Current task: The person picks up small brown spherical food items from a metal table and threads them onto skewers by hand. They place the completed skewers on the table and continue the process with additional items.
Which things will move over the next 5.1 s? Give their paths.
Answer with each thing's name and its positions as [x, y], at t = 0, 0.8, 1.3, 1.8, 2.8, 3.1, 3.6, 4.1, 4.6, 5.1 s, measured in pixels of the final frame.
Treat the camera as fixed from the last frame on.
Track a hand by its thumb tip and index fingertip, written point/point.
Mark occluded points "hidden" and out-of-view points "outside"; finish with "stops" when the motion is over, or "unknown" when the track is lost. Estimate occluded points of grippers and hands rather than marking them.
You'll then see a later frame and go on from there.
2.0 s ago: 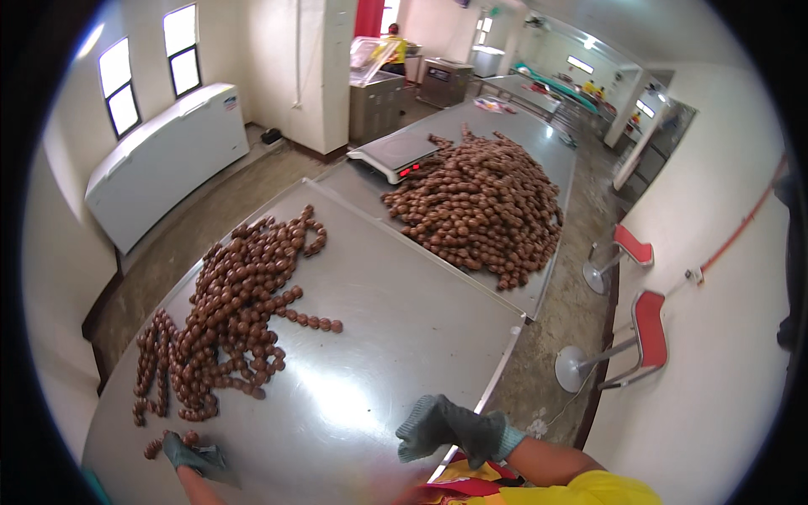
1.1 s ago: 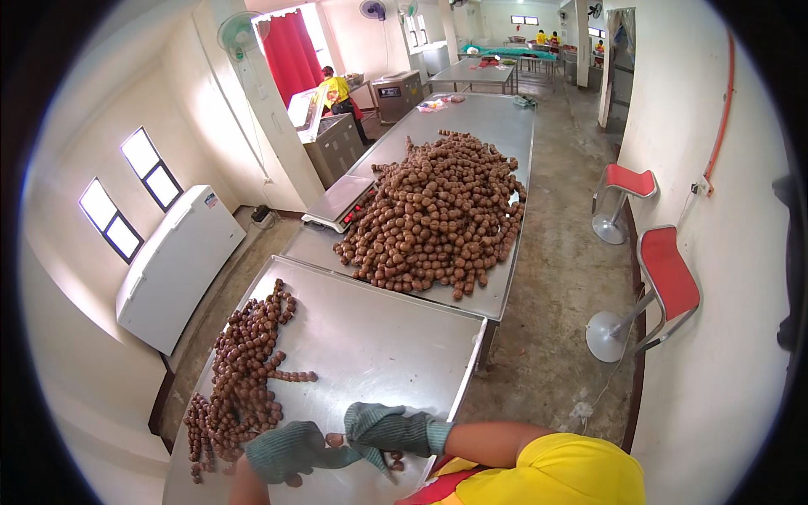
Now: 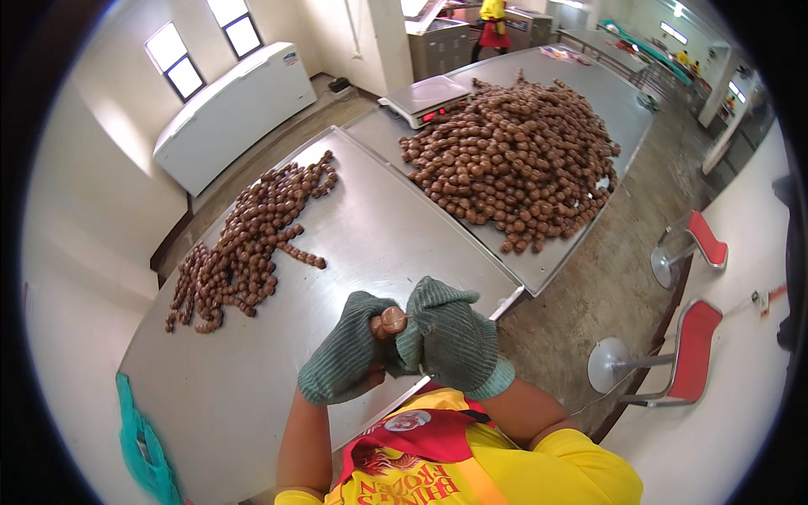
string of brown sausage links: [389, 323] [368, 329] [355, 332] [378, 390] [539, 55] hidden hidden hidden hidden hidden
long string of brown sausage links: hidden hidden hidden hidden hidden hidden [206, 313] [196, 312] [197, 326] [190, 369]
string of brown sausage links: hidden hidden hidden hidden hidden hidden hidden hidden [233, 314] [234, 339]
left hand: [400, 340]/[394, 317] [394, 321]/[377, 289] [397, 371]/[399, 336] [362, 421]/[364, 394] [487, 78]/[493, 69] [324, 169]/[327, 146] [236, 356]/[253, 353] [222, 318]/[221, 321] [196, 341]/[197, 333] [198, 364]/[192, 367]
right hand: [413, 334]/[417, 318] [377, 321]/[381, 304] [370, 328]/[398, 321] [413, 391]/[407, 384] [487, 375]/[471, 350] [457, 388]/[447, 369] [363, 342]/[356, 328] [314, 354]/[315, 351] [281, 350]/[275, 339] [236, 390]/[226, 381]

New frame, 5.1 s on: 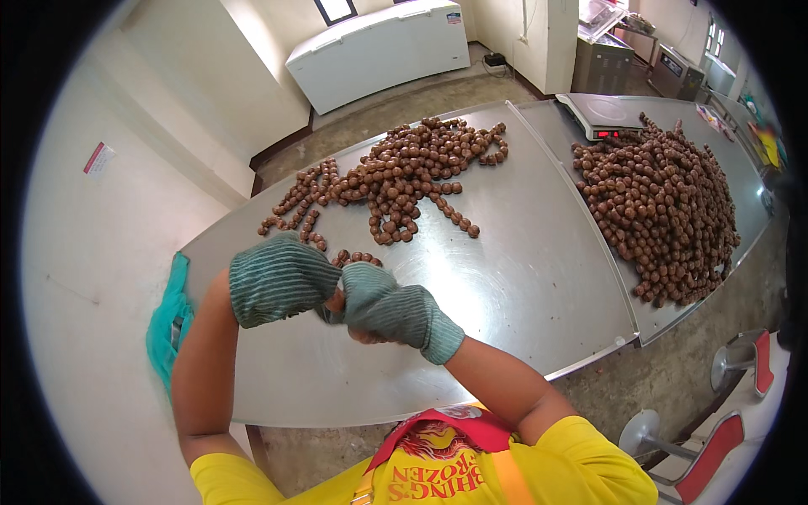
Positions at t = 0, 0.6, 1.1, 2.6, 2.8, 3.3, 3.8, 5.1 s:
long string of brown sausage links: [338, 303] [394, 355] [415, 349] [444, 322] [440, 335] [430, 331] [442, 314] [435, 317]
left hand: [345, 297]/[324, 293] [395, 361]/[394, 369] [403, 327]/[410, 319] [437, 310]/[435, 287] [433, 317]/[432, 292] [432, 313]/[429, 281] [444, 318]/[438, 292] [430, 326]/[421, 302]
right hand: [355, 330]/[344, 315] [414, 351]/[398, 336] [426, 345]/[413, 326] [446, 281]/[431, 282] [445, 285]/[434, 292] [443, 284]/[423, 286] [466, 263]/[436, 254] [424, 291]/[419, 299]

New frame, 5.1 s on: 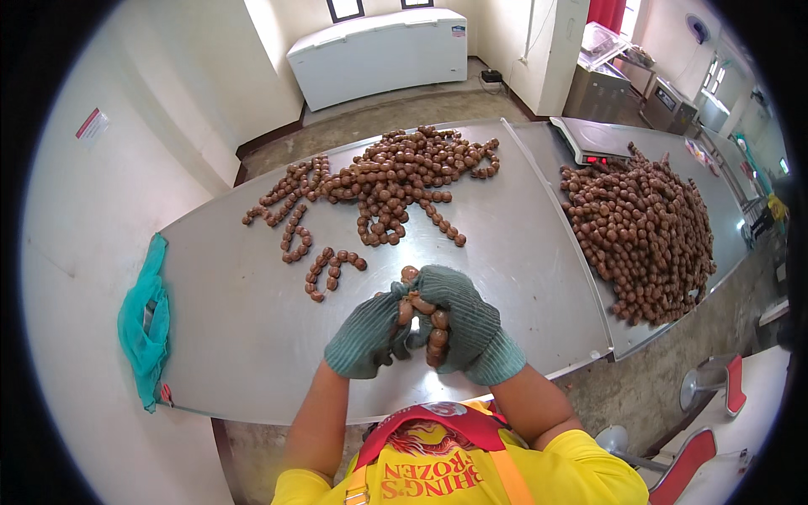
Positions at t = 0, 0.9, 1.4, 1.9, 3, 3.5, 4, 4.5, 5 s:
long string of brown sausage links: [428, 317] [429, 304] [406, 273] [410, 244] [417, 248] [475, 271] [674, 204] hidden hidden
left hand: [413, 329]/[404, 305] [424, 305]/[423, 300] [384, 340]/[383, 331] [401, 299]/[400, 265] [440, 328]/[430, 268] [438, 373]/[437, 362] [448, 350]/[447, 336] [432, 336]/[427, 312] [309, 316]/[318, 308]
right hand: [415, 292]/[408, 300] [428, 280]/[421, 284] [437, 230]/[419, 244] [400, 262]/[409, 252] [415, 258]/[425, 250] [523, 244]/[509, 241] [695, 157]/[687, 174] [688, 167]/[689, 169] [475, 340]/[474, 340]

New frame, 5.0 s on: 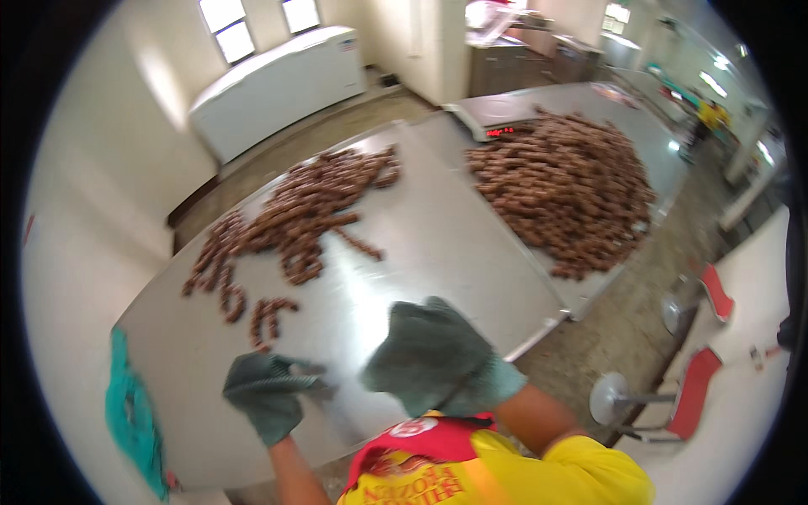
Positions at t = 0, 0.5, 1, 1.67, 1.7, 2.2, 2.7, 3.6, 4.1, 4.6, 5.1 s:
string of brown sausage links: [269, 319] [272, 316] [273, 300] [276, 366] [278, 367] [301, 374] [346, 411] [335, 399] [323, 364] [346, 387] [348, 406]
left hand: [254, 373]/[261, 363] [258, 326]/[252, 326] [285, 335]/[279, 323] [298, 368]/[265, 319] [300, 367]/[269, 324] [310, 368]/[290, 340] [328, 361]/[326, 353] [337, 354]/[328, 336] [359, 373]/[350, 349] [340, 400]/[330, 368] [296, 436]/[298, 419]
right hand: [409, 350]/[408, 350] [373, 378]/[374, 375] [327, 338]/[325, 338] [323, 376]/[341, 397] [327, 380]/[345, 398] [340, 395]/[342, 387] [338, 393]/[338, 382] [334, 382]/[321, 368] [331, 375]/[330, 361] [341, 395]/[329, 382] [416, 389]/[418, 391]

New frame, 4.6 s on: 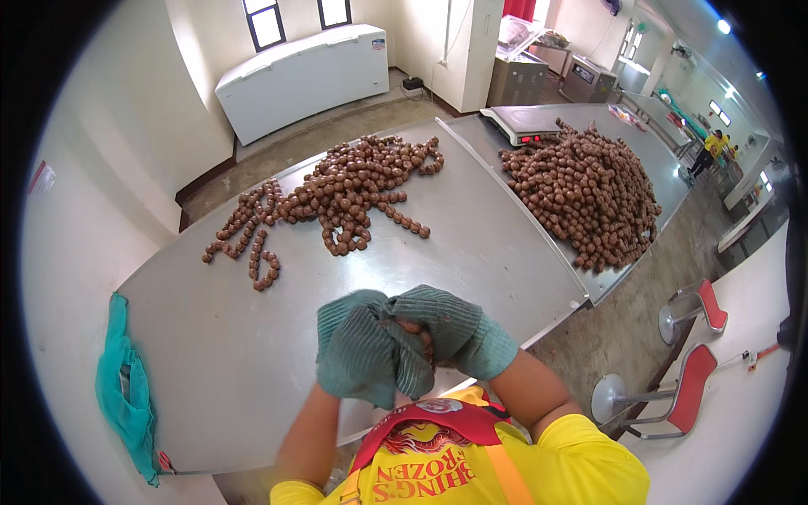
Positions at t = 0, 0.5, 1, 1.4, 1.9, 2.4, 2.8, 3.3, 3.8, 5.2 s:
string of brown sausage links: [419, 336] [411, 362] [397, 330] [430, 320] [464, 306] [509, 294] hidden hidden hidden hidden
string of brown sausage links: [263, 263] [263, 263] [263, 263] [263, 263] [263, 263] [263, 263] [263, 263] [263, 263] [263, 263] [286, 286]
left hand: [396, 359]/[387, 327] [344, 402]/[347, 382] [345, 309]/[366, 316] [411, 303]/[422, 312] [459, 323]/[466, 299] [498, 279]/[510, 293] [595, 94]/[603, 94] [470, 137]/[481, 135] [257, 326]/[272, 323] [262, 280]/[274, 259]
right hand: [404, 350]/[396, 334] [468, 350]/[468, 353] [500, 368]/[518, 308] [554, 299]/[559, 278] [588, 300]/[590, 285] [574, 339]/[583, 316] [546, 350]/[544, 342] [538, 345]/[536, 332] [458, 341]/[462, 339] [310, 278]/[311, 289]

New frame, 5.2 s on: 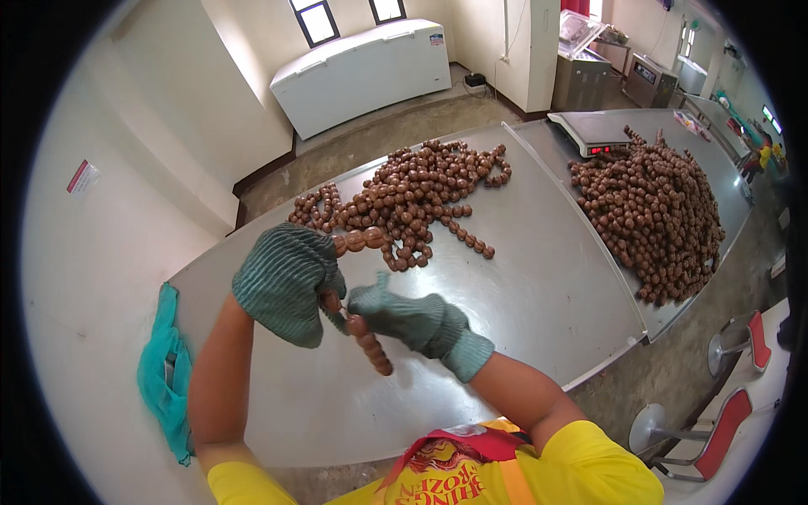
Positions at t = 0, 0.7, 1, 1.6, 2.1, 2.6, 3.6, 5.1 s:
string of brown sausage links: [346, 303] [369, 322] [370, 319] [444, 347] [462, 327] [464, 328] [469, 331] [456, 367]
left hand: [319, 308]/[333, 288] [381, 361]/[372, 351] [388, 355]/[376, 354] [416, 403]/[421, 370] [473, 364]/[467, 339] [466, 336]/[459, 313] [455, 388]/[454, 365] [471, 381]/[478, 373]
right hand: [371, 306]/[371, 314] [429, 383]/[422, 371] [434, 391]/[414, 377] [443, 356]/[441, 350] [446, 373]/[453, 317] [453, 355]/[451, 312] [472, 385]/[466, 364] [559, 413]/[574, 408]

